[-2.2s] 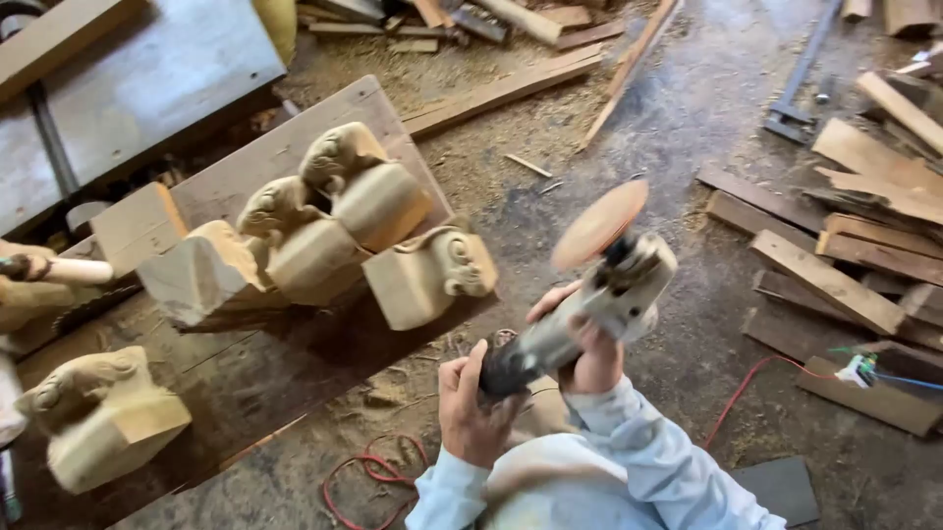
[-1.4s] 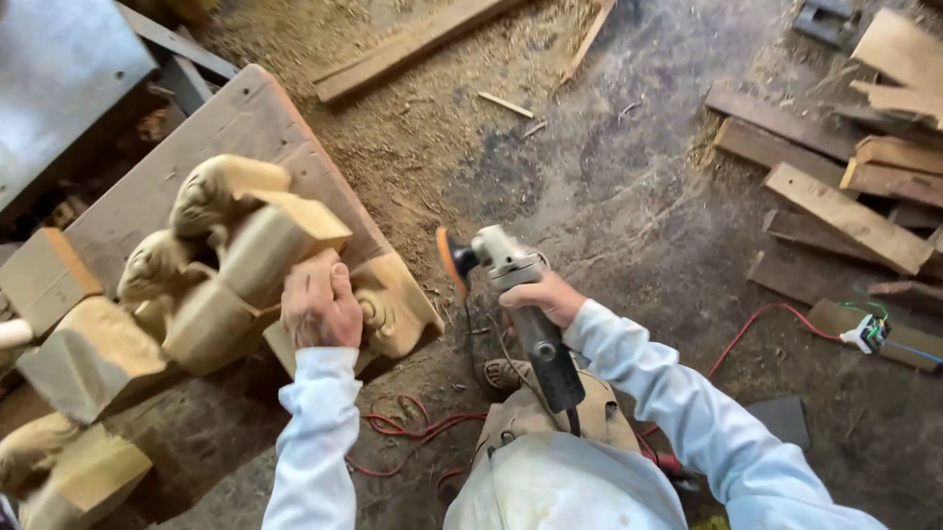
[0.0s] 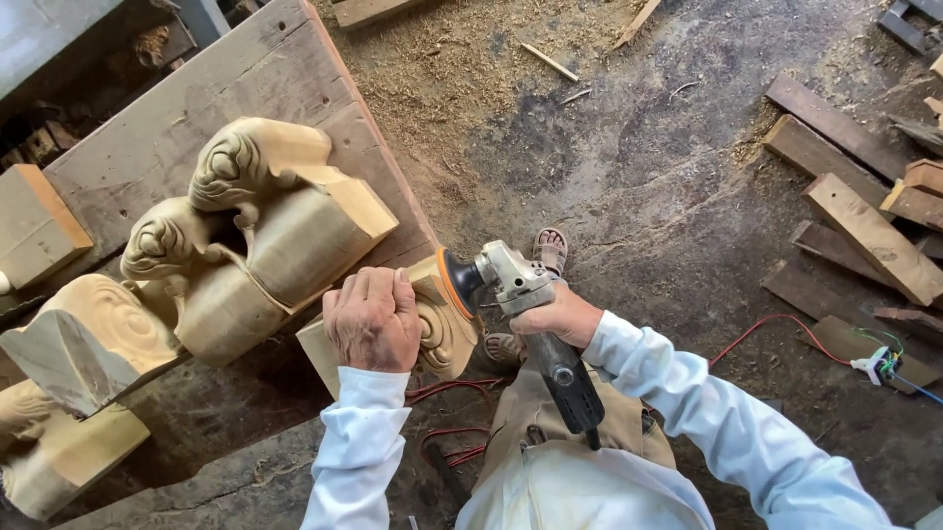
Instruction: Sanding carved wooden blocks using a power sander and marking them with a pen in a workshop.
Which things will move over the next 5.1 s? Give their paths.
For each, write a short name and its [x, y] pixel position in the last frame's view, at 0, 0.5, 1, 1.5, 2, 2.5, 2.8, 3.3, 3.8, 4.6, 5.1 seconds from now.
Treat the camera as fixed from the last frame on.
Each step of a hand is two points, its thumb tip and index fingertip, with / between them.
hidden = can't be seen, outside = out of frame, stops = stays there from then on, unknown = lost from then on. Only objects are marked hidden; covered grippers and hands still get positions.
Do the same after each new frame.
right hand: [509, 330]/[508, 328] [497, 323]/[504, 323] [506, 332]/[508, 328] [507, 323]/[513, 328] [504, 317]/[509, 321] [503, 328]/[503, 320] [501, 329]/[495, 312] [506, 332]/[508, 327] [509, 314]/[513, 312] [510, 327]/[511, 321] [504, 328]/[505, 320]

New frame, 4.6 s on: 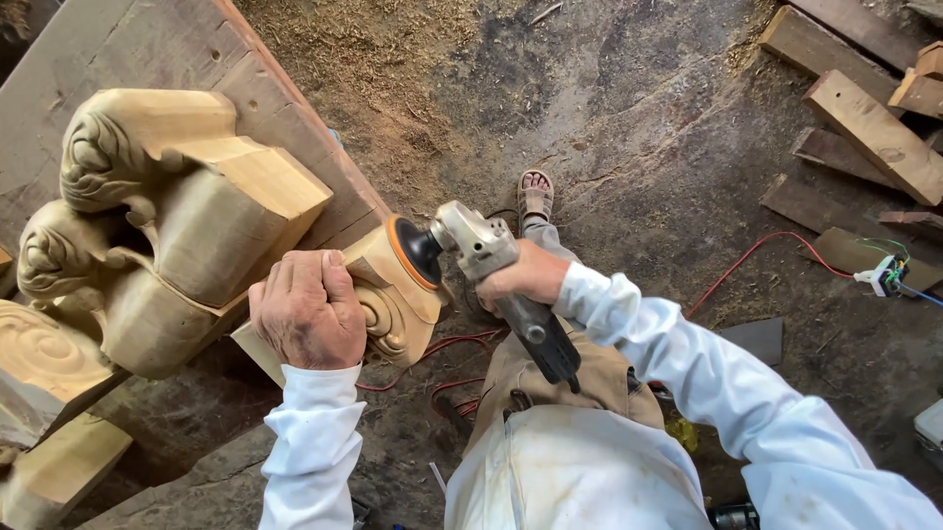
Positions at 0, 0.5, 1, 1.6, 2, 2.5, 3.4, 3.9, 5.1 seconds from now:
power sander with orange disc: [491, 272] [490, 272] [490, 276] [498, 297] [492, 249] [597, 228] [684, 210] [680, 84] [522, 229]
carved wooden block with flat base: [351, 302] [348, 301] [346, 305] [345, 305] [331, 318] [286, 393] [159, 445] stops
carved wooden furniture foot: [199, 188] [199, 188] [199, 188] [199, 188] [199, 188] [199, 188] [233, 172] [346, 256] [361, 273]
left hand: [326, 257]/[332, 265] [325, 259]/[332, 264] [328, 259]/[334, 265] [327, 256]/[333, 268] [310, 269]/[323, 288] [352, 376]/[300, 332] [171, 81]/[94, 90] [432, 285]/[369, 214] [394, 302]/[311, 216]
right hand: [471, 297]/[474, 289] [465, 298]/[469, 286] [468, 301]/[472, 293] [483, 326]/[481, 311] [477, 278]/[471, 247] [577, 239]/[567, 222] [666, 210]/[636, 170] [647, 113]/[650, 112] [497, 259]/[505, 261]

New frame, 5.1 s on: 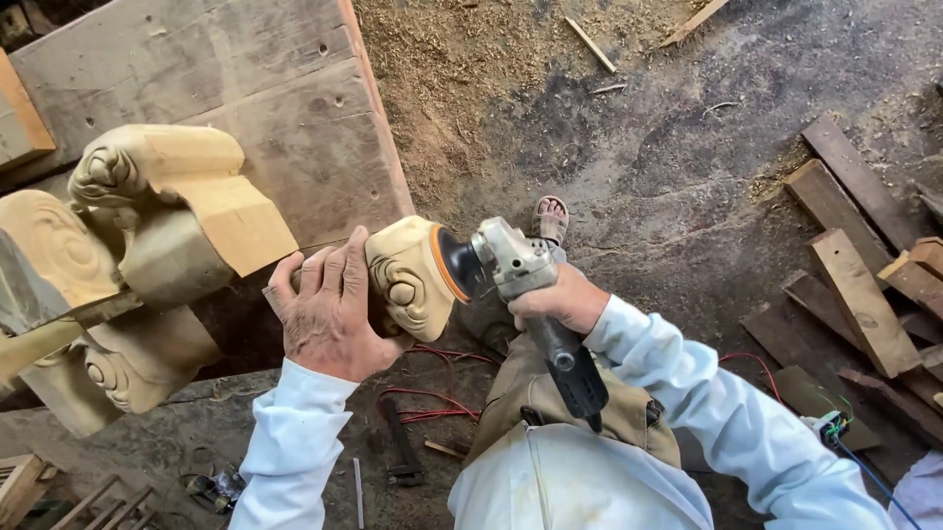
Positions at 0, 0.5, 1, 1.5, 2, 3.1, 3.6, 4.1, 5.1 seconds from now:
power sander with orange disc: [530, 294] [526, 291] [530, 298] [515, 268] [527, 286] [531, 286] [529, 295] [529, 290] [687, 240]
carved wooden furniture foot: [376, 283] [376, 283] [376, 284] [375, 284] [376, 281] [379, 282] [375, 284] [376, 283] [220, 50]
carved wooden furniture foot: [180, 209] [180, 209] [180, 209] [180, 209] [180, 209] [180, 209] [180, 209] [180, 209] [202, 214]
left hand: [398, 321]/[358, 230] [403, 319]/[360, 228] [390, 321]/[360, 229] [390, 318]/[358, 229] [389, 323]/[360, 226] [397, 319]/[360, 229] [402, 316]/[358, 229] [385, 328]/[365, 234] [129, 100]/[151, 146]
right hand: [500, 313]/[506, 316] [507, 317]/[509, 315] [503, 314]/[499, 301] [495, 289]/[494, 288] [504, 304]/[509, 306] [508, 301]/[511, 304] [499, 298]/[503, 292] [514, 321]/[511, 307] [667, 247]/[651, 243]

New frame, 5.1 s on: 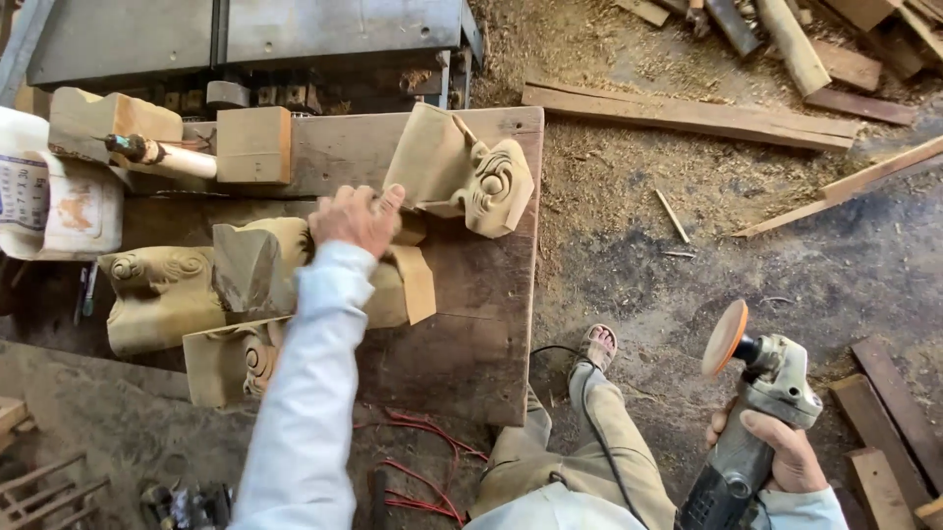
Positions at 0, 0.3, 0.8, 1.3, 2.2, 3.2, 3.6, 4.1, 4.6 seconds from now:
power sander with orange disc: [763, 415] [728, 464] [679, 472] [612, 422] [604, 419] [606, 426] [602, 413] [602, 405] [606, 421]
carved wooden furniture foot: [380, 265] [414, 328] [524, 358] [544, 357] [552, 349] [558, 344] [561, 342] [565, 347] [577, 344]
left hand: [397, 187]/[375, 211] [484, 326]/[475, 298] [517, 388]/[542, 317] [530, 395]/[539, 319] [548, 392]/[538, 314] [552, 391]/[540, 313] [543, 384]/[534, 315] [544, 396]/[528, 317] [556, 396]/[541, 312]
right hand: [745, 415]/[728, 407] [707, 462]/[696, 443] [658, 479]/[658, 472] [590, 431]/[590, 431] [584, 432]/[579, 408] [585, 433]/[578, 387] [591, 417]/[583, 405] [590, 411]/[582, 397] [593, 435]/[585, 419]

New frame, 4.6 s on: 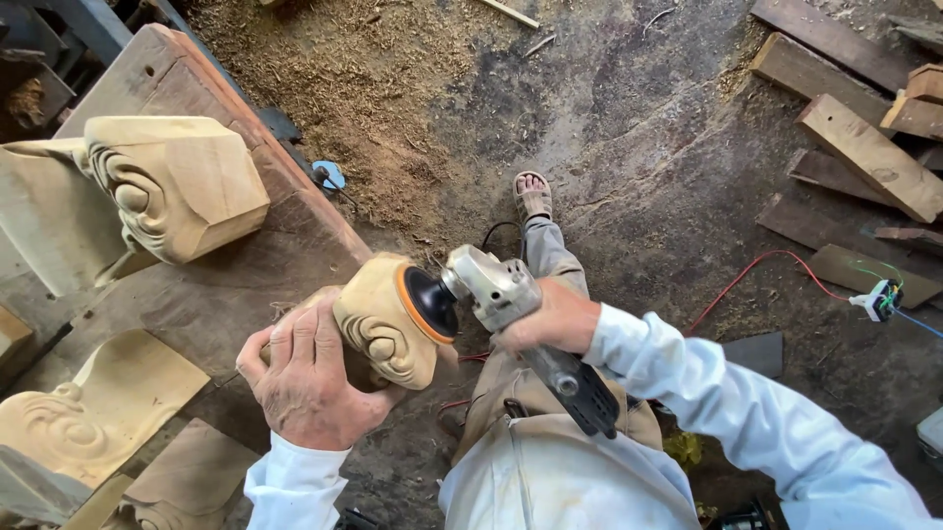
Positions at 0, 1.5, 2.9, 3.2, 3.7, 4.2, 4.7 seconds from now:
power sander with orange disc: [513, 317] [510, 304] [649, 286] [623, 291] [616, 308] [575, 303] [628, 328]
carved wooden furniture foot: [358, 324] [355, 326] [207, 352] stops
carved wooden block with rough gray end: [85, 420] [85, 420] [102, 401] [144, 416] [189, 432] [188, 433] [141, 504]
left hand: [417, 361]/[332, 292] [397, 355]/[328, 291] [80, 420]/[20, 409] [147, 424]/[99, 414] [115, 464]/[104, 426] [218, 468]/[65, 440] outside
right hand: [506, 344]/[496, 328] [504, 329]/[509, 318] [634, 307]/[612, 274] [606, 305]/[587, 286] [596, 322]/[583, 302] [555, 321]/[544, 300] [605, 342]/[575, 304]

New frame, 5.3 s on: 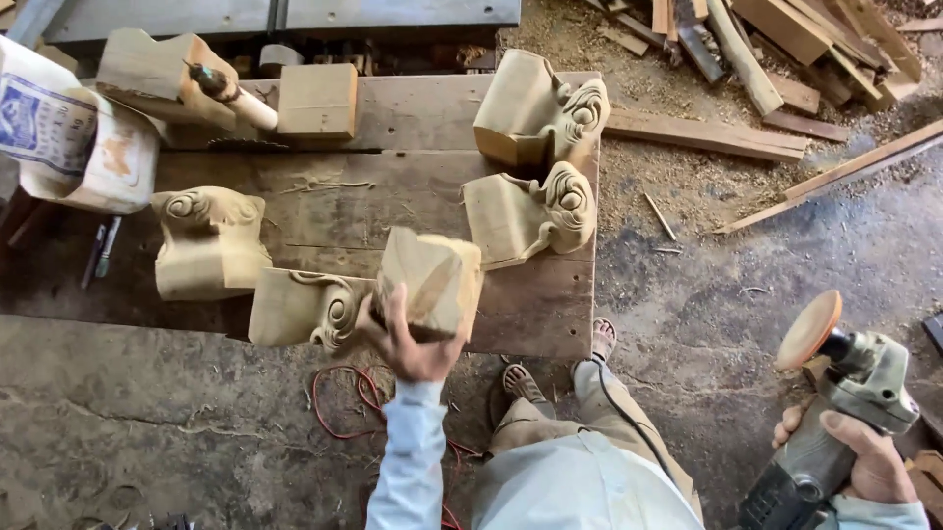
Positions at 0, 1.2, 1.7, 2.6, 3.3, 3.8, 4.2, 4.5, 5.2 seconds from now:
power sander with orange disc: [847, 412] [725, 371] [607, 345] [617, 298] [601, 306] [582, 343] [584, 404] [593, 376] [703, 301]
carved wooden block with rough gray end: [430, 283] [542, 330] [532, 328] [544, 337] [542, 340] [537, 334] [542, 328] [540, 326] [510, 320]
left hand: [464, 319]/[399, 288] [542, 362]/[477, 308] [548, 365]/[480, 298] [539, 370]/[492, 291] [538, 372]/[492, 295] [541, 371]/[491, 296] [532, 354]/[489, 297] [538, 365]/[492, 294] [479, 351]/[448, 295]
right hand: [824, 413]/[807, 373] [725, 430]/[709, 342] [635, 396]/[649, 336] [626, 340]/[641, 298] [612, 351]/[631, 303] [604, 383]/[611, 339] [608, 438]/[617, 386] [625, 417]/[624, 362] [690, 358]/[700, 299]

